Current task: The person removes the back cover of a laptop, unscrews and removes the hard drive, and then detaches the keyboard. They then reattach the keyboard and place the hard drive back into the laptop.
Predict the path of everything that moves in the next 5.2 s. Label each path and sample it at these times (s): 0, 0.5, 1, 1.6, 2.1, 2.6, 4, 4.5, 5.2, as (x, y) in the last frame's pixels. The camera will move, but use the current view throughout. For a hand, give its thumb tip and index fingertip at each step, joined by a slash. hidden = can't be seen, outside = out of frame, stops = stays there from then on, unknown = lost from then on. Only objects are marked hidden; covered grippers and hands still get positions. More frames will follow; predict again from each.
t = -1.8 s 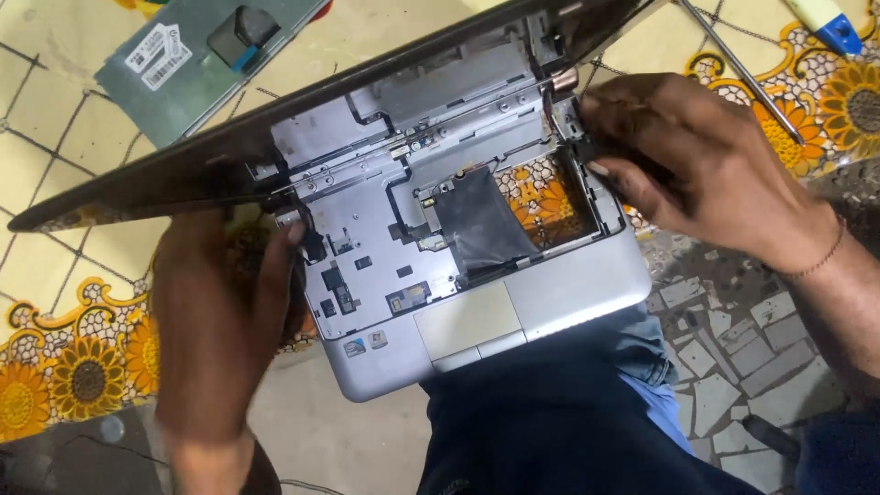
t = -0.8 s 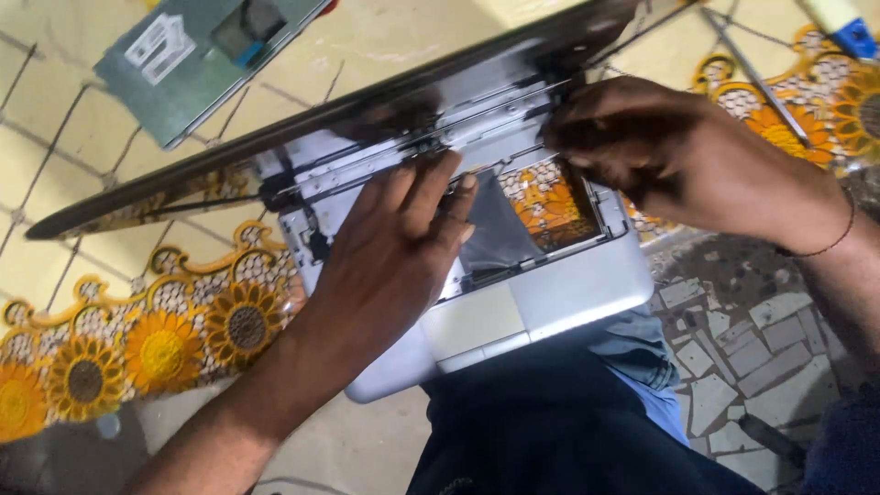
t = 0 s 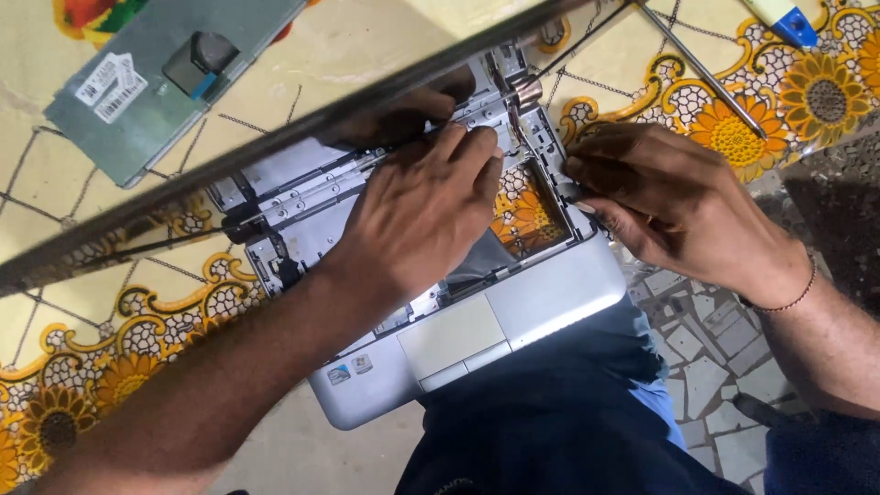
silver netbook laptop: (406, 227) (410, 228) (413, 215) (417, 219) (417, 219) (409, 226) (428, 199) (465, 191) (452, 179)
left hand: (445, 236)/(491, 161) (443, 239)/(499, 173) (452, 203)/(495, 169) (461, 174)/(495, 170) (460, 179)/(492, 170) (454, 195)/(486, 171) (225, 256)/(231, 296) (248, 235)/(302, 243) (285, 246)/(275, 214)
right hand: (587, 208)/(576, 178) (552, 199)/(530, 145) (598, 129)/(564, 114) (551, 98)/(571, 142) (514, 128)/(529, 141) (540, 136)/(513, 123) (520, 75)/(529, 93) (552, 43)/(541, 79) (543, 35)/(550, 85)

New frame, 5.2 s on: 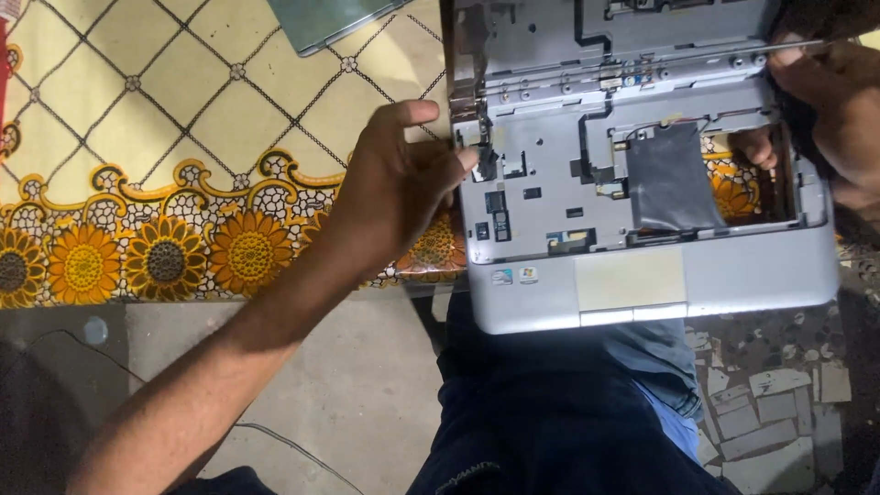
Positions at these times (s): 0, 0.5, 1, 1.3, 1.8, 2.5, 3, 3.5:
silver netbook laptop: (633, 151) (627, 152) (624, 157) (624, 155) (622, 157) (626, 147) (615, 154) (627, 153)
left hand: (473, 156)/(455, 127) (475, 159)/(480, 155) (483, 156)/(483, 147) (478, 154)/(436, 122) (486, 141)/(450, 119) (475, 149)/(439, 119) (475, 176)/(456, 113) (481, 169)/(467, 147)
right hand: (770, 43)/(744, 96) (767, 46)/(753, 103) (761, 56)/(749, 111) (766, 49)/(752, 101) (764, 57)/(730, 105) (759, 38)/(745, 36) unknown

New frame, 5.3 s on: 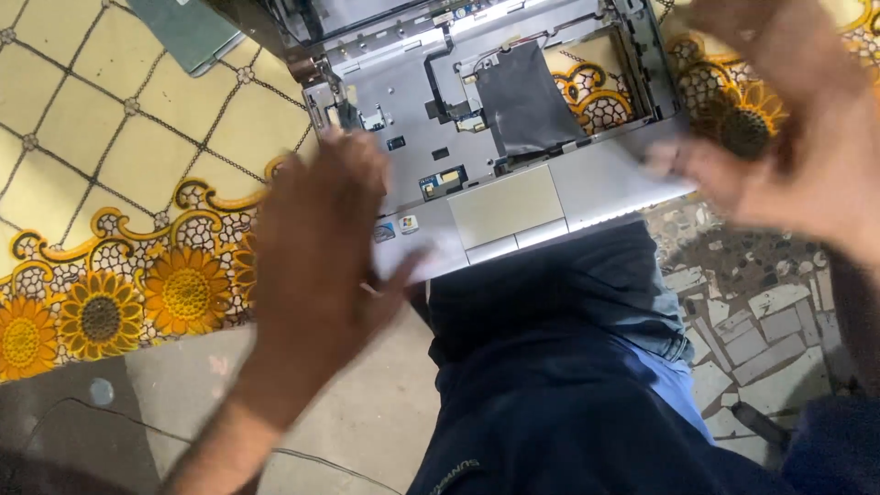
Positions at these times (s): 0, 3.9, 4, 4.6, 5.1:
silver laptop keyboard: (186, 28) (34, 236) (52, 290) (446, 287) (559, 192)
left hand: (433, 227)/(391, 159) outside outside (259, 294)/(325, 277) (528, 396)/(545, 320)

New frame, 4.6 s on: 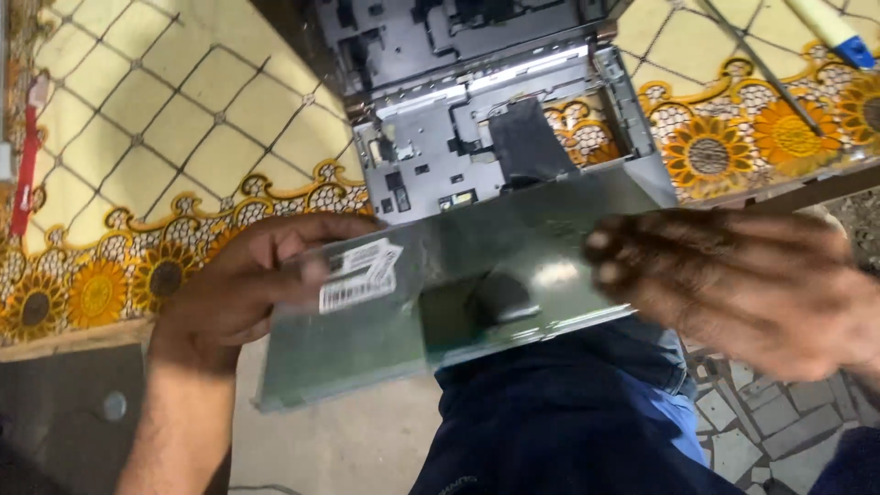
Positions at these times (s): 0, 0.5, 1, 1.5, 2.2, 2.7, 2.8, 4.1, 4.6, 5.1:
silver laptop keyboard: (461, 286) (565, 219) (561, 261) (591, 217) (501, 203) (480, 262) (498, 268) (503, 92) (494, 78) (489, 70)
left hand: (312, 265)/(360, 265) (529, 391)/(548, 326) (513, 296)/(509, 255) (440, 238)/(445, 250) (364, 295)/(374, 221) (413, 251)/(445, 252) (432, 239)/(463, 258) (398, 166)/(402, 101) unknown
right hand: (630, 281)/(611, 251) (713, 293)/(704, 267) (686, 325)/(675, 300) (715, 155)/(675, 137) (668, 190)/(654, 168) (608, 357)/(607, 315) (648, 322)/(677, 291) unknown

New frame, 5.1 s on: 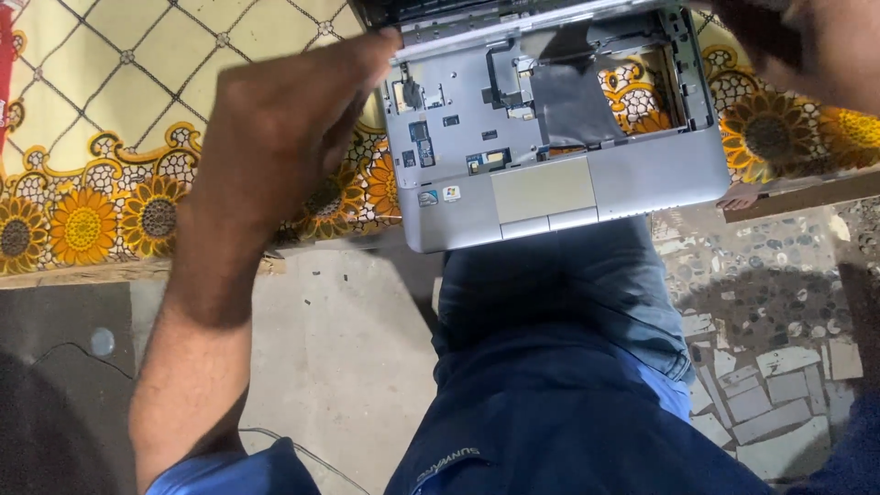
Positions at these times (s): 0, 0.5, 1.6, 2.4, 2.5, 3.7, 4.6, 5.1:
silver laptop keyboard: (536, 21) (547, 73) (538, 69) (526, 59) (524, 60) (530, 72) stops
left hand: (362, 79)/(386, 53) (390, 165)/(432, 138) (392, 160)/(413, 129) (412, 165)/(427, 134) (413, 167)/(428, 135) (496, 173)/(521, 143) (533, 217)/(509, 143) (565, 200)/(517, 46)
right hand: (757, 57)/(794, 72) (687, 104)/(633, 81) (661, 123)/(630, 71) (675, 106)/(606, 69) (676, 112)/(607, 70) (618, 212)/(615, 138) (599, 236)/(584, 67) (605, 169)/(594, 18)

